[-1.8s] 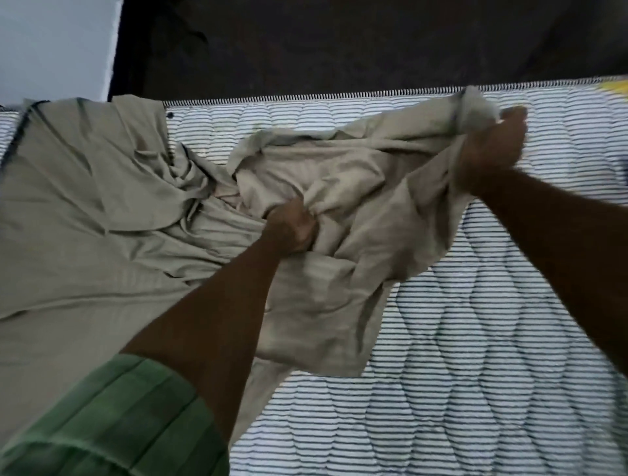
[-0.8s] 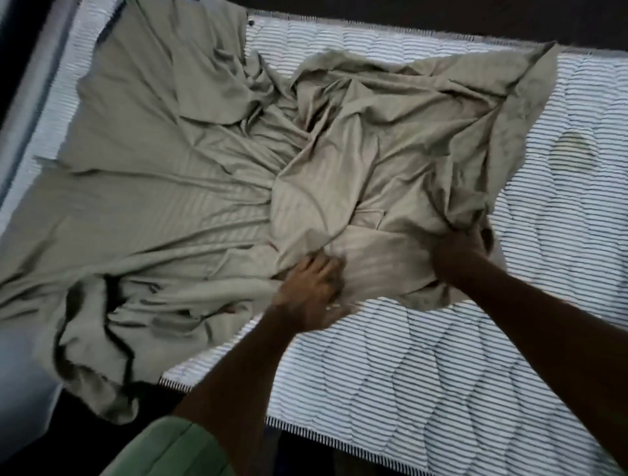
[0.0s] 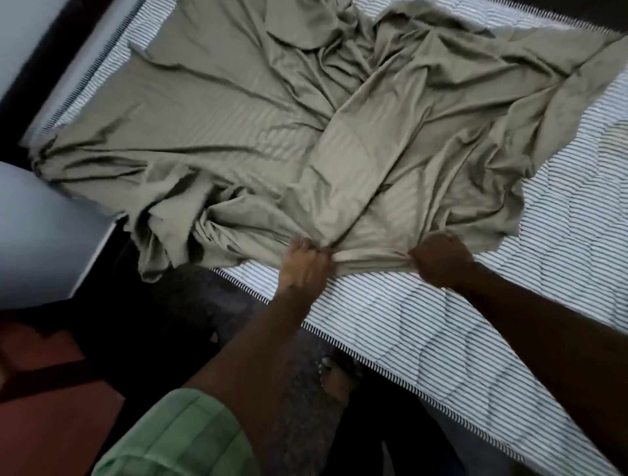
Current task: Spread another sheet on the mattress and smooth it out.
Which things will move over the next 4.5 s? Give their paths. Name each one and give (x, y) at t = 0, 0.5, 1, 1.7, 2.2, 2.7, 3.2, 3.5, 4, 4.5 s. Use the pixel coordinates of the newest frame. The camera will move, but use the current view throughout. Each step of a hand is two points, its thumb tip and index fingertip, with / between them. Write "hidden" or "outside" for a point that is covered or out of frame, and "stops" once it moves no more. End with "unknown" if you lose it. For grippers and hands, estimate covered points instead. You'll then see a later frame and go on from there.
beige bed sheet: (319, 137) (331, 182) (353, 211) (369, 227) (353, 217) (359, 232) (377, 253) (385, 249) (393, 258) (395, 257)
left hand: (320, 264)/(315, 266) (376, 350)/(363, 335) (476, 381)/(464, 390) (369, 325)/(344, 323) (346, 298)/(327, 291) (344, 294)/(315, 280) (420, 344)/(414, 335) (421, 342)/(404, 317) (432, 327)/(424, 323) (472, 349)/(463, 333)
right hand: (421, 263)/(417, 261) (413, 339)/(390, 328) (476, 371)/(422, 333) (421, 353)/(414, 340) (390, 348)/(393, 327) (488, 382)/(488, 372) (446, 363)/(438, 352) (523, 392)/(509, 372) (488, 359)/(479, 329) (574, 361)/(574, 348)

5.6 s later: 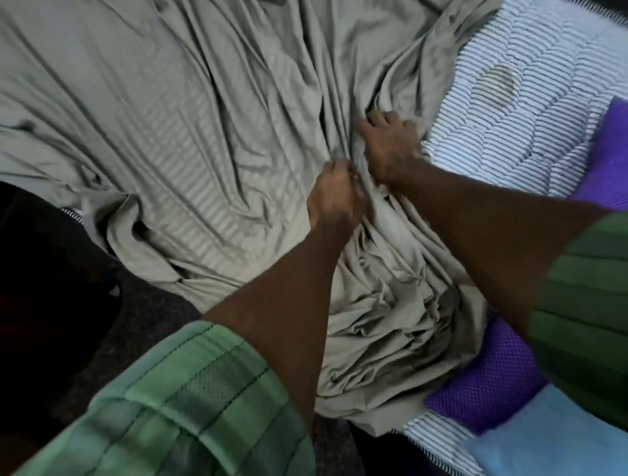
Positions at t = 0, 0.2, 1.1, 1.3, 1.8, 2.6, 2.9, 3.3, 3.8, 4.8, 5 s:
beige bed sheet: (255, 157) (264, 146) (294, 120) (280, 115) (218, 115) (43, 34) outside outside outside outside outside
left hand: (352, 176)/(352, 170) (380, 163)/(366, 145) (425, 137)/(428, 114) (407, 140)/(403, 113) (237, 171)/(233, 158) outside outside outside outside outside outside
right hand: (372, 157)/(365, 124) (396, 146)/(396, 141) (497, 119)/(497, 112) (451, 94)/(455, 80) (247, 164)/(253, 151) outside/(4, 127) outside outside outside outside outside

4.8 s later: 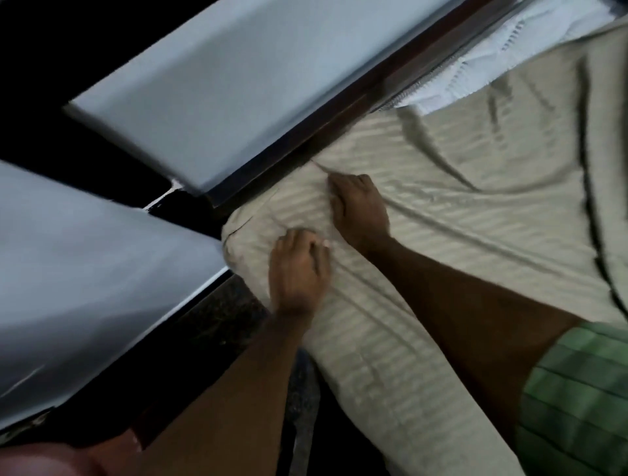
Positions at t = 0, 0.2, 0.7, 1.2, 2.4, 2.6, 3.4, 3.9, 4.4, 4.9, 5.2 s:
beige bed sheet: (471, 236) (530, 246) (543, 213) (543, 177) (564, 172) (577, 190) outside outside outside outside outside
left hand: (320, 241)/(317, 246) (416, 217)/(418, 212) (555, 103)/(559, 65) (584, 40)/(572, 34) (580, 94)/(599, 78) (623, 131)/outside outside outside outside outside outside
right hand: (338, 195)/(334, 179) (431, 187)/(431, 170) (575, 109)/(623, 113) (604, 36)/(613, 28) outside outside outside outside outside outside outside

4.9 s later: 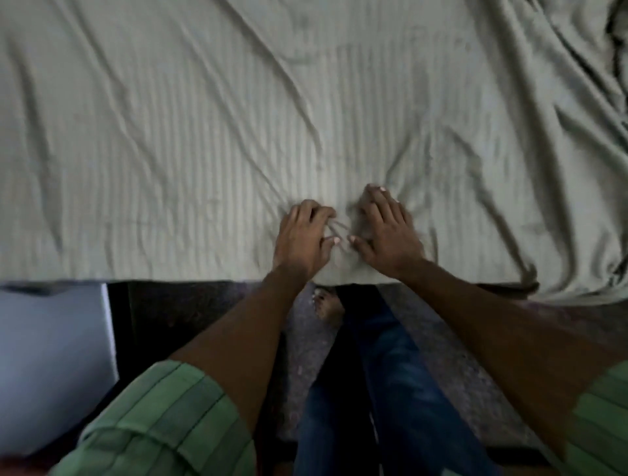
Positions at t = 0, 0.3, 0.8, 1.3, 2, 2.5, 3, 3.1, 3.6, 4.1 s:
beige bed sheet: (314, 147) (335, 174) (411, 125) (522, 92) (504, 31) outside outside outside outside (545, 11)
left hand: (336, 240)/(331, 219) (346, 278)/(346, 269) (415, 241)/(400, 233) outside outside/(605, 3) outside outside outside outside outside
right hand: (352, 237)/(367, 206) (381, 281)/(377, 263) (470, 228)/(468, 218) outside outside outside outside outside outside outside

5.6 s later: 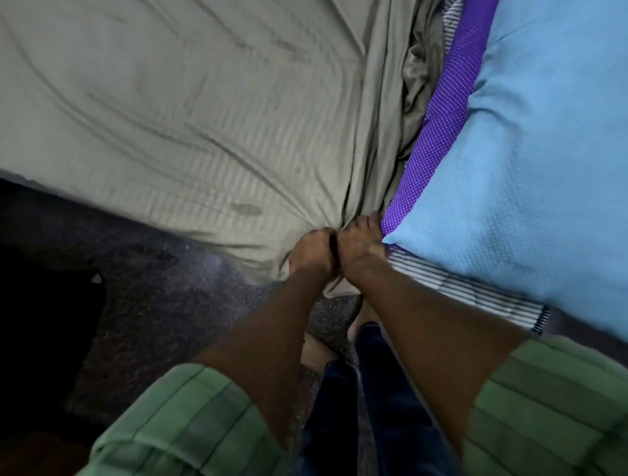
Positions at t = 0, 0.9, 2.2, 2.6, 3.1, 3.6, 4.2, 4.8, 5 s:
beige bed sheet: (235, 123) (168, 81) (168, 81) (168, 81) (168, 81) (168, 81) (168, 81) (169, 147) (244, 206)
light blue pillow: (535, 162) (535, 162) (481, 172) (503, 142) (440, 47) outside (218, 32) stops
left hand: (337, 250)/(334, 243) outside (556, 98)/(489, 81) outside/(514, 39) outside outside outside (399, 224)/(389, 230) (395, 273)/(372, 265)
right hand: (346, 242)/(350, 229) outside outside/(610, 133) outside outside outside outside (450, 200)/(434, 184) (433, 245)/(412, 238)

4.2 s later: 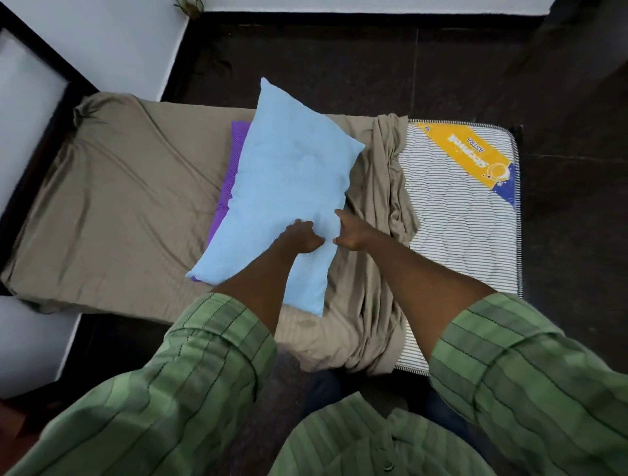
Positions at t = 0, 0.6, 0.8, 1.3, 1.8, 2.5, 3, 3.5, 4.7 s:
beige bed sheet: (182, 211) (258, 300) (289, 314) (319, 254) (357, 266) (353, 266) (345, 276) (337, 288) (367, 266)
left hand: (323, 238)/(309, 225) (407, 338)/(403, 339) (412, 363)/(397, 358) (412, 364)/(402, 356) (510, 377)/(504, 379) (522, 364)/(502, 360) (493, 288)/(489, 290) (490, 233)/(466, 229) (508, 175)/(498, 180)
right hand: (329, 244)/(337, 212) (431, 321)/(421, 310) (429, 344)/(417, 340) (421, 343)/(413, 338) (505, 358)/(512, 355) (506, 336)/(494, 329) (486, 278)/(475, 271) (472, 224)/(454, 211) (499, 161)/(490, 160)

